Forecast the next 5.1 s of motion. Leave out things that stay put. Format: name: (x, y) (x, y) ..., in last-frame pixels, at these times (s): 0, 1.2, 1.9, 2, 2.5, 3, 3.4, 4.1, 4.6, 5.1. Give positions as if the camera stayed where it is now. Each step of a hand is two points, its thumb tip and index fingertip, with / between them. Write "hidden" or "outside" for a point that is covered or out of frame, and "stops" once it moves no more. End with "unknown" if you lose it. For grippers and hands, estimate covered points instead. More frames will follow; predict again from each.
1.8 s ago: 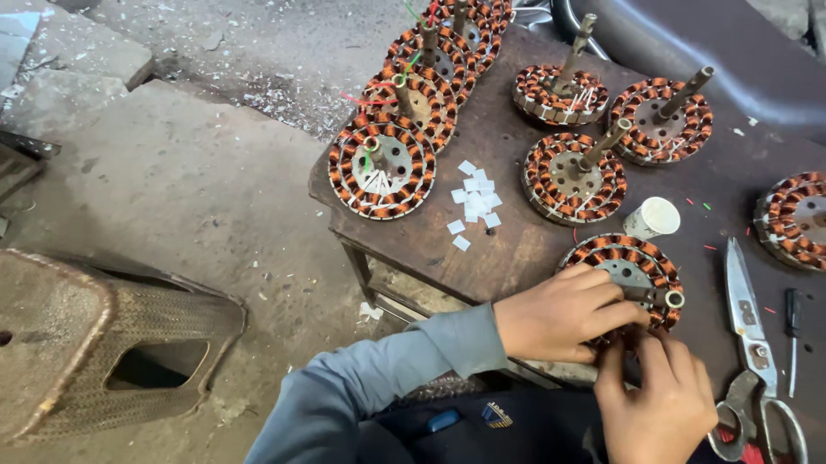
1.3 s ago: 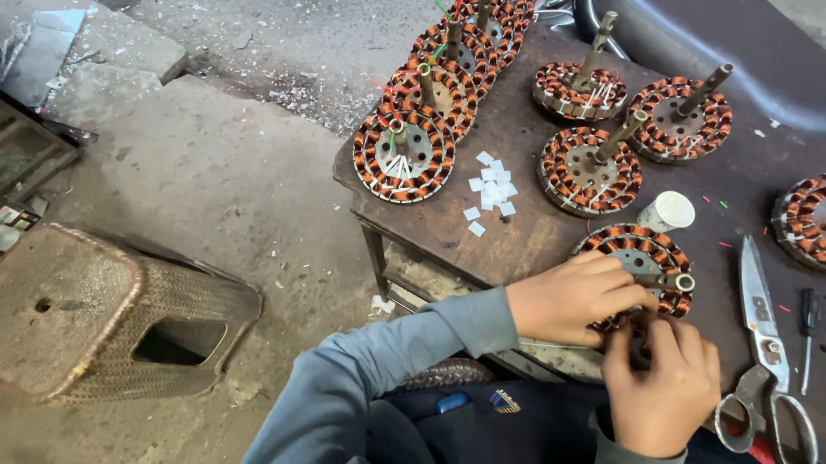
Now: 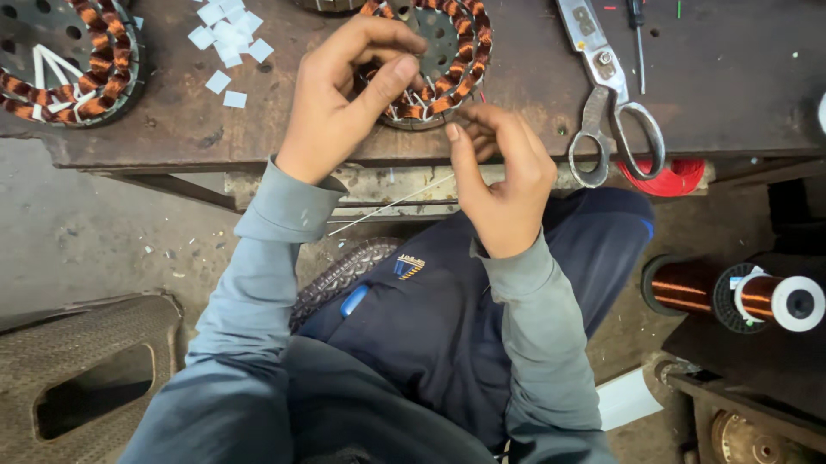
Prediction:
left hand: (409, 66)/(413, 47) (388, 136)/(398, 100) (399, 161)/(406, 116) (416, 161)/(424, 104) (417, 128)/(413, 105) (430, 159)/(433, 153) (443, 182)/(442, 161) (416, 147)/(411, 124) (408, 111)/(399, 100) (419, 136)/(431, 141)
right hand: (456, 128)/(468, 110) (370, 210)/(378, 200) (439, 117)/(442, 93) (453, 119)/(457, 104) (463, 155)/(477, 155) (450, 185)/(458, 176) (462, 163)/(454, 156) (475, 117)/(485, 119) (468, 117)/(482, 129) (454, 153)/(462, 156)

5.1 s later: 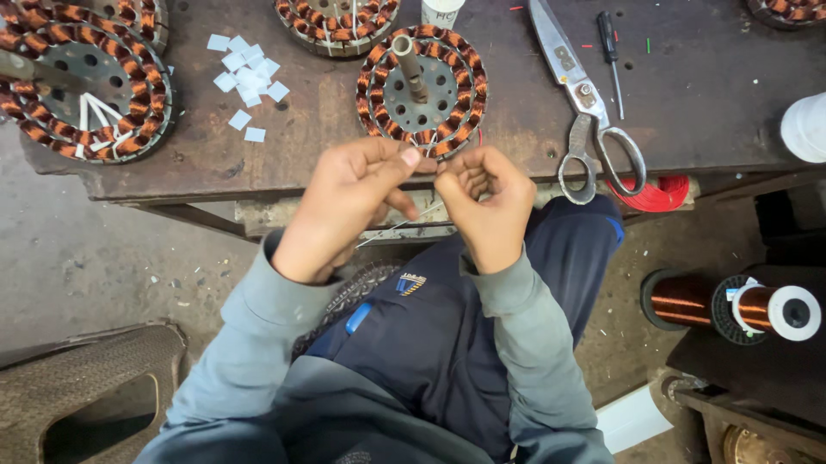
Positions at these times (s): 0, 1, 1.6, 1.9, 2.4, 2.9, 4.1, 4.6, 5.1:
copper-wound fan stator with grey hub: (422, 93) (422, 93) (422, 93) (422, 93) (422, 93) (422, 93) (423, 78) stops
left hand: (409, 157)/(421, 161) (430, 206)/(429, 179) (397, 104)/(400, 112) (403, 97)/(414, 111) (431, 150)/(445, 150) (431, 142)/(443, 138) (424, 97)/(428, 75) (430, 98)/(434, 73) (435, 90)/(437, 71)
right hand: (443, 173)/(450, 175) (453, 166)/(446, 164) (467, 116)/(481, 123) (508, 177)/(515, 182) (501, 149)/(519, 131) (457, 150)/(457, 158) (450, 108)/(458, 112) (447, 84)/(461, 52) (454, 100)/(462, 85)

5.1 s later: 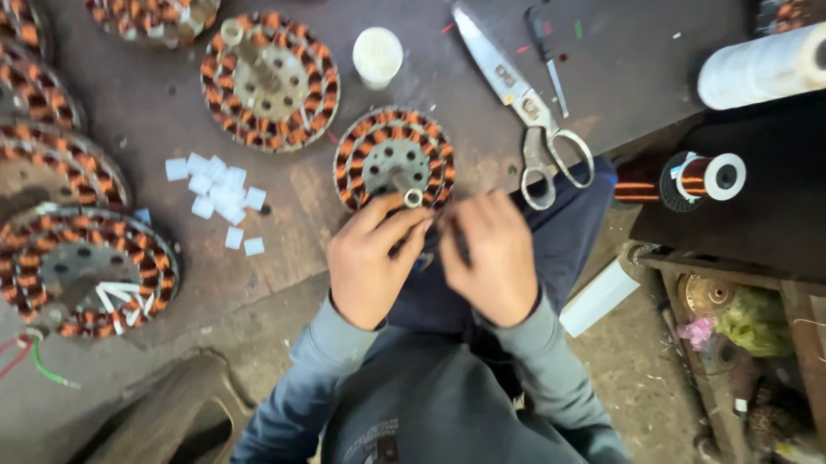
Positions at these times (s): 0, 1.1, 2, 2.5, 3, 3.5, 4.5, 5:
copper-wound fan stator with grey hub: (394, 162) (387, 172) (381, 163) (388, 157) (384, 162) (384, 164) (383, 159) (375, 160)
large metal scissors: (530, 108) (530, 108) (530, 108) (530, 108) (530, 108) (530, 108) (522, 127) (475, 277)
right hand: (443, 230)/(448, 221) (455, 243)/(471, 234) (451, 236)/(457, 228) (555, 195)/(565, 174) (438, 229)/(442, 222) (432, 227)/(438, 227) (523, 208)/(545, 184) (466, 327)/(466, 310)

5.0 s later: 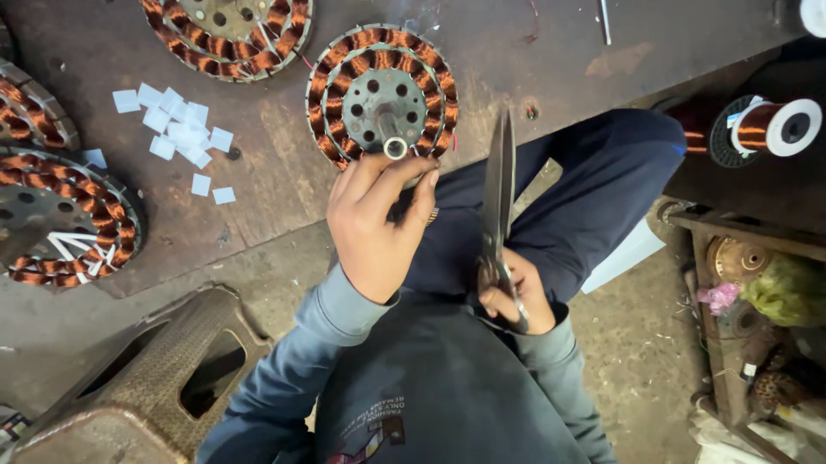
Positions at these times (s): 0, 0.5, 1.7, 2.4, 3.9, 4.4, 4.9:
large metal scissors: (494, 238) (488, 242) (509, 246) (569, 56) (554, 30) stops
left hand: (433, 179)/(427, 166) (432, 186)/(423, 170) (431, 182)/(423, 167) (410, 189)/(400, 171) (404, 193)/(404, 180) (415, 202)/(409, 185) (392, 189)/(389, 176)
right hand: (479, 292)/(482, 272) (463, 300)/(507, 278) (486, 292)/(529, 287) (535, 138)/(585, 130) (423, 210)/(425, 205) (437, 196)/(440, 191) (410, 202)/(427, 184)

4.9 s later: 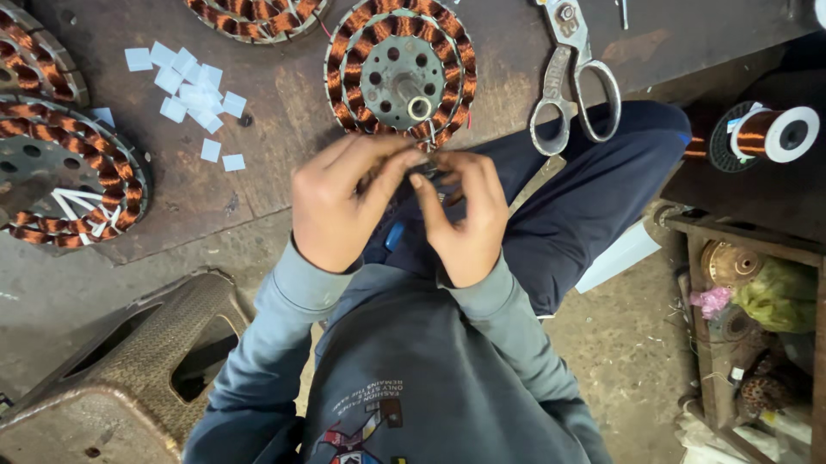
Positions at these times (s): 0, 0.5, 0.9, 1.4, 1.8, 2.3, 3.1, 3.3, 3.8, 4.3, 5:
left hand: (404, 158)/(401, 145) (399, 184)/(398, 160) (406, 191)/(407, 180) (403, 188)/(402, 178) (406, 205)/(410, 187) (412, 209)/(417, 190) (436, 198)/(430, 180) (439, 184)/(436, 166) (445, 9)/(423, 4) outside (768, 61)/outside
right hand: (420, 178)/(437, 159) (410, 194)/(414, 182) (411, 189)/(415, 184) (417, 191)/(421, 187) (424, 200)/(429, 193) (435, 189)/(429, 185) (479, 193)/(460, 186) (522, 196)/(509, 188) (610, 222)/(606, 222) (657, 243)/(659, 249) (647, 239)/(649, 249)

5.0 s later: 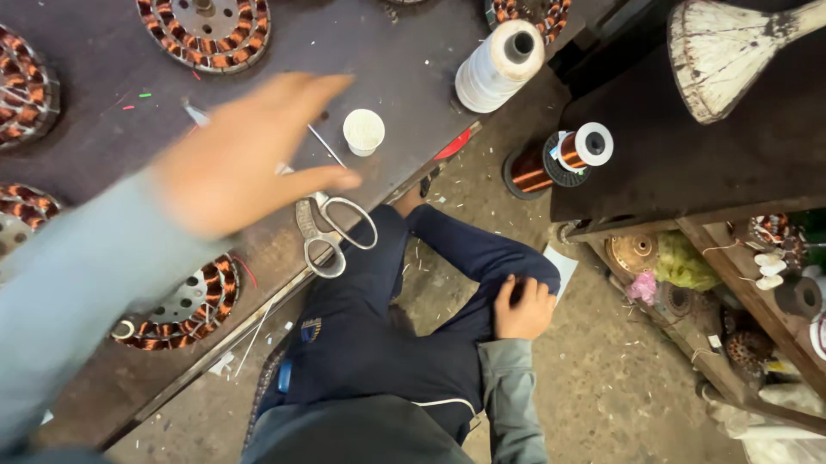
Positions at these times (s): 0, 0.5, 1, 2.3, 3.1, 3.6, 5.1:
copper-wound fan stator with grey hub: (174, 296) (178, 269) (127, 158) (98, 142) stops
copper-wound fan stator with white-flecked hub: hidden hidden outside outside (170, 303) (172, 309) (68, 362)
left hand: (336, 191)/(326, 90) (192, 254)/(197, 280) (109, 104)/(130, 148) outside (182, 284)/(164, 276) (176, 307)/(153, 289) (117, 420)/(117, 411)
right hand: (512, 275)/(521, 282) (514, 275)/(523, 283) (510, 277)/(519, 285) (513, 269)/(521, 281) (520, 267)/(536, 276) (528, 262)/(543, 268) (527, 257)/(546, 261)

